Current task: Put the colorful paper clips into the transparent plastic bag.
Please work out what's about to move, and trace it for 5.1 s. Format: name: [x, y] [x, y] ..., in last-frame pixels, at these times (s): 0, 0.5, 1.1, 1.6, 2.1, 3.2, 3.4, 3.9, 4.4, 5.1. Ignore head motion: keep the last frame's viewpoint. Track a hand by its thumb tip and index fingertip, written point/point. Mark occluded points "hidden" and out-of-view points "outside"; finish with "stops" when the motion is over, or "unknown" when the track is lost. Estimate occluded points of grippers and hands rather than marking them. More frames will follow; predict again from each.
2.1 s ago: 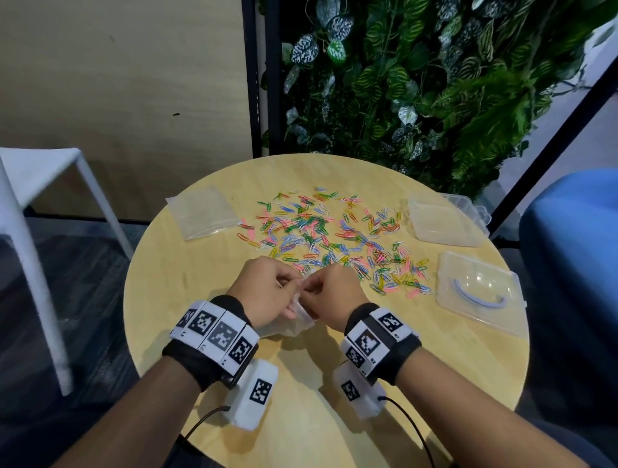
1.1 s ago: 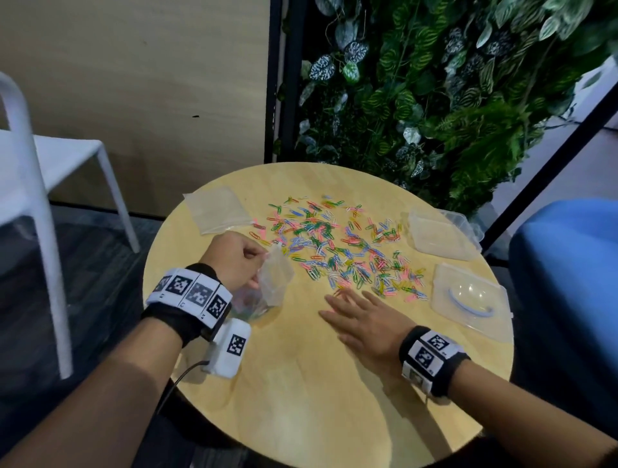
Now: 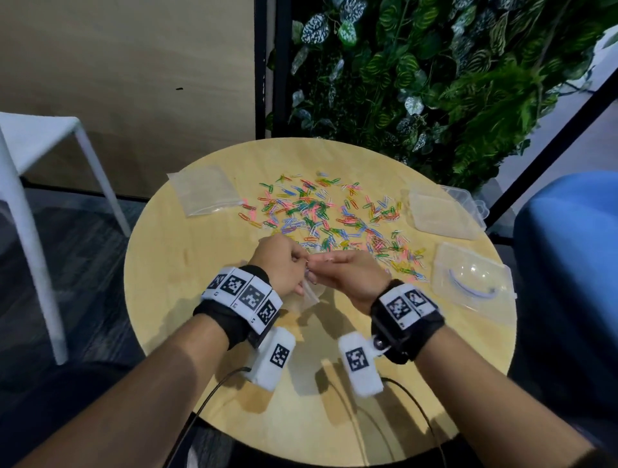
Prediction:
transparent plastic bag: [305, 293] [300, 289] [302, 275] [300, 278] [306, 286] [299, 276] [299, 277] [299, 279] [299, 282] [287, 275]
colorful paper clips: [333, 220] [333, 220] [333, 220] [373, 250] [322, 259] [318, 214] [348, 253] [367, 233] [310, 267] [317, 216]
left hand: [301, 258]/[309, 267] [301, 250]/[310, 253] [298, 247]/[307, 247] [291, 252]/[300, 253] [301, 255]/[309, 261] [293, 249]/[300, 251] [290, 251]/[298, 251] [293, 253]/[301, 256] [298, 250]/[306, 255] [281, 247]/[288, 248]
right hand: [313, 266]/[310, 262] [314, 272]/[315, 285] [392, 263]/[393, 235] [378, 249]/[378, 252] [330, 264]/[320, 257] [350, 264]/[354, 267] [360, 263]/[355, 267] [369, 222]/[363, 224] [313, 272]/[306, 271] [346, 252]/[345, 244]

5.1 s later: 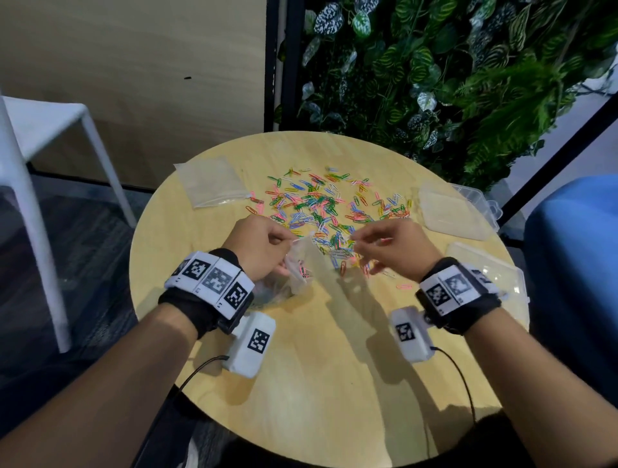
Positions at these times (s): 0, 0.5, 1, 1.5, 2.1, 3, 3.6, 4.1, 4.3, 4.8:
transparent plastic bag: [295, 270] [273, 261] [284, 266] [307, 276] [300, 264] [295, 266] [310, 277] [306, 269] [301, 265] [286, 261]
colorful paper clips: [328, 210] [328, 210] [352, 254] [321, 258] [325, 204] [355, 258] [316, 255] [322, 208] [322, 208] [332, 251]
left hand: [289, 242]/[296, 243] [270, 230]/[278, 233] [278, 238]/[287, 238] [308, 243]/[314, 243] [293, 236]/[303, 238] [283, 238]/[295, 241] [305, 245]/[312, 247] [296, 241]/[304, 241] [289, 238]/[301, 242] [271, 234]/[283, 237]
right hand: [356, 249]/[355, 241] [345, 274]/[355, 239] [356, 250]/[356, 249] [326, 259]/[316, 256] [370, 230]/[363, 224] [372, 257]/[365, 262] [328, 255]/[318, 252] [343, 256]/[343, 241] [363, 306]/[390, 281] [329, 260]/[358, 261]

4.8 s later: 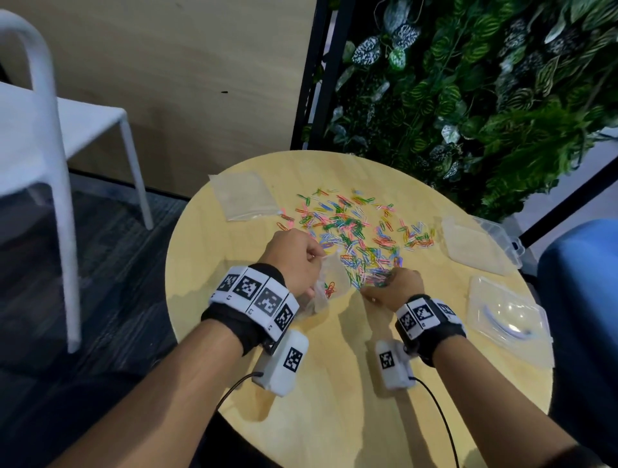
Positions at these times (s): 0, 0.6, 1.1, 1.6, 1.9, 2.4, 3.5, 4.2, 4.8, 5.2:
transparent plastic bag: [325, 285] [326, 284] [336, 293] [330, 290] [313, 284] [311, 279] [318, 285] [289, 278] [253, 285] [255, 284]
colorful paper clips: [373, 279] [377, 273] [349, 279] [368, 229] [368, 229] [367, 270] [334, 269] [347, 232] [326, 258] [351, 258]
left hand: [313, 256]/[323, 259] [311, 257]/[320, 265] [333, 263]/[338, 273] [326, 257]/[332, 260] [308, 250]/[315, 255] [302, 248]/[310, 255] [309, 255]/[316, 265] [279, 246]/[287, 252] [246, 252]/[255, 256] [251, 249]/[259, 254]
right hand: [358, 284]/[386, 287] [377, 268]/[377, 270] [346, 287]/[337, 275] [361, 274]/[346, 268] [404, 286]/[425, 269] [372, 280]/[373, 272] [335, 264]/[331, 270] [362, 291]/[379, 271] [327, 263]/[327, 249] [352, 262]/[350, 263]

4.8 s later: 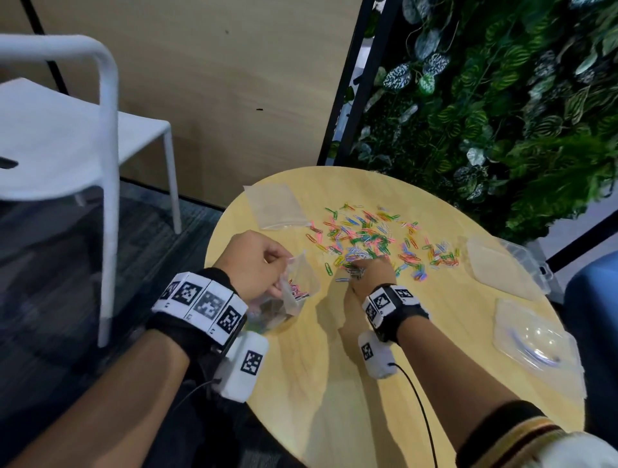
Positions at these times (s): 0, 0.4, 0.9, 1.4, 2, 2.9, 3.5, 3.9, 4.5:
transparent plastic bag: [290, 291] [291, 290] [313, 294] [301, 277] [298, 264] [307, 274] [301, 283] [291, 283] [289, 268]
colorful paper clips: [354, 270] [378, 272] [322, 269] [377, 229] [377, 229] [371, 249] [307, 249] [371, 232] [371, 232]
left hand: [284, 259]/[293, 264] [289, 257]/[297, 262] [313, 254]/[319, 263] [299, 238]/[305, 241] [289, 238]/[296, 245] [303, 245]/[307, 259] [300, 245]/[307, 249] [287, 242]/[296, 245] [278, 236]/[285, 241]
right hand: [354, 275]/[354, 262] [379, 276]/[377, 277] [327, 265]/[322, 265] [311, 248]/[311, 255] [312, 257]/[308, 229] [374, 248]/[373, 251] [317, 256]/[312, 255] [312, 269]/[298, 269] [311, 292]/[311, 261]

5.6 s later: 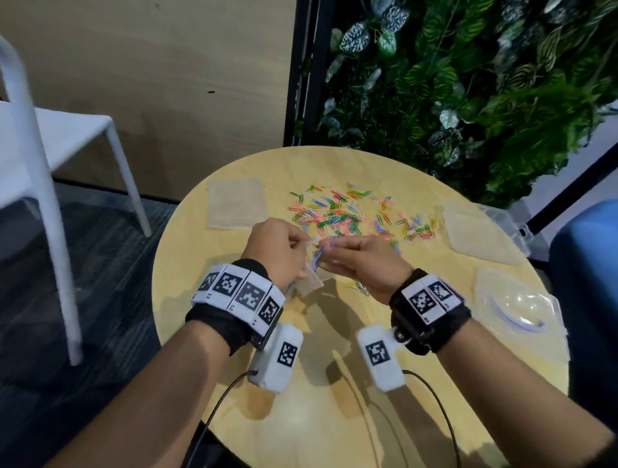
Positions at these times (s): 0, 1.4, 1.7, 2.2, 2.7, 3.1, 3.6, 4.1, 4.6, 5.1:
transparent plastic bag: [308, 275] [277, 260] [280, 265] [278, 279] [270, 266] [270, 266] [283, 270] [309, 268] [307, 280] [296, 270]
colorful paper clips: [320, 255] [336, 247] [355, 255] [287, 251] [344, 215] [344, 215] [375, 255] [341, 237] [351, 212] [351, 212]
left hand: [300, 240]/[310, 243] [272, 222]/[276, 232] [277, 229]/[281, 239] [275, 231]/[285, 239] [263, 226]/[270, 232] [271, 230]/[276, 238] [284, 232]/[291, 242] [303, 234]/[311, 243] [313, 236]/[318, 239] [290, 232]/[297, 236]
right hand: [326, 253]/[321, 249] [337, 248]/[344, 249] [357, 252]/[360, 254] [296, 253]/[291, 250] [315, 238]/[301, 226] [348, 281]/[336, 256] [389, 254]/[377, 257] [344, 233]/[339, 225] [326, 254]/[314, 254] [372, 266]/[391, 244]

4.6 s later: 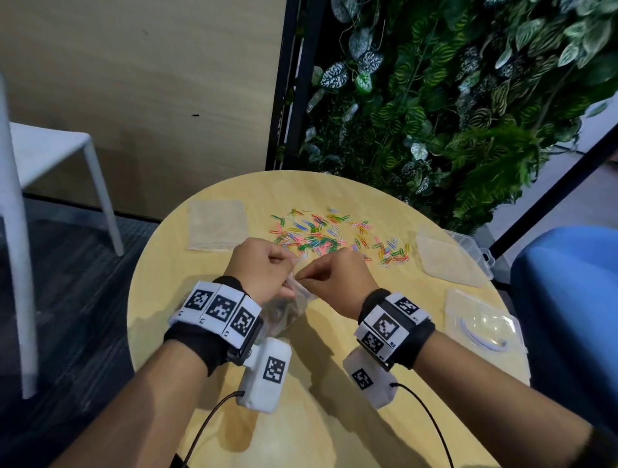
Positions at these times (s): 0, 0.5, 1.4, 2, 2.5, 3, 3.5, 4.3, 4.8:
transparent plastic bag: [288, 304] [277, 294] [270, 291] [279, 298] [272, 307] [254, 282] [253, 271] [266, 273] [251, 263]
colorful paper clips: [333, 236] [333, 236] [328, 259] [294, 262] [320, 241] [320, 241] [305, 244] [286, 253] [306, 238]
left hand: [295, 260]/[299, 264] [272, 256]/[279, 261] [266, 255]/[271, 261] [274, 260]/[285, 268] [260, 261]/[274, 269] [235, 244]/[247, 250] [236, 234]/[248, 237] [254, 236]/[266, 242] [235, 231]/[248, 232]
right hand: [306, 278]/[295, 278] [350, 289]/[368, 267] [338, 261]/[331, 263] [303, 270]/[297, 262] [288, 288]/[280, 305] [318, 295]/[353, 273] [300, 251]/[307, 237] [283, 246]/[280, 251] [281, 227]/[265, 230]

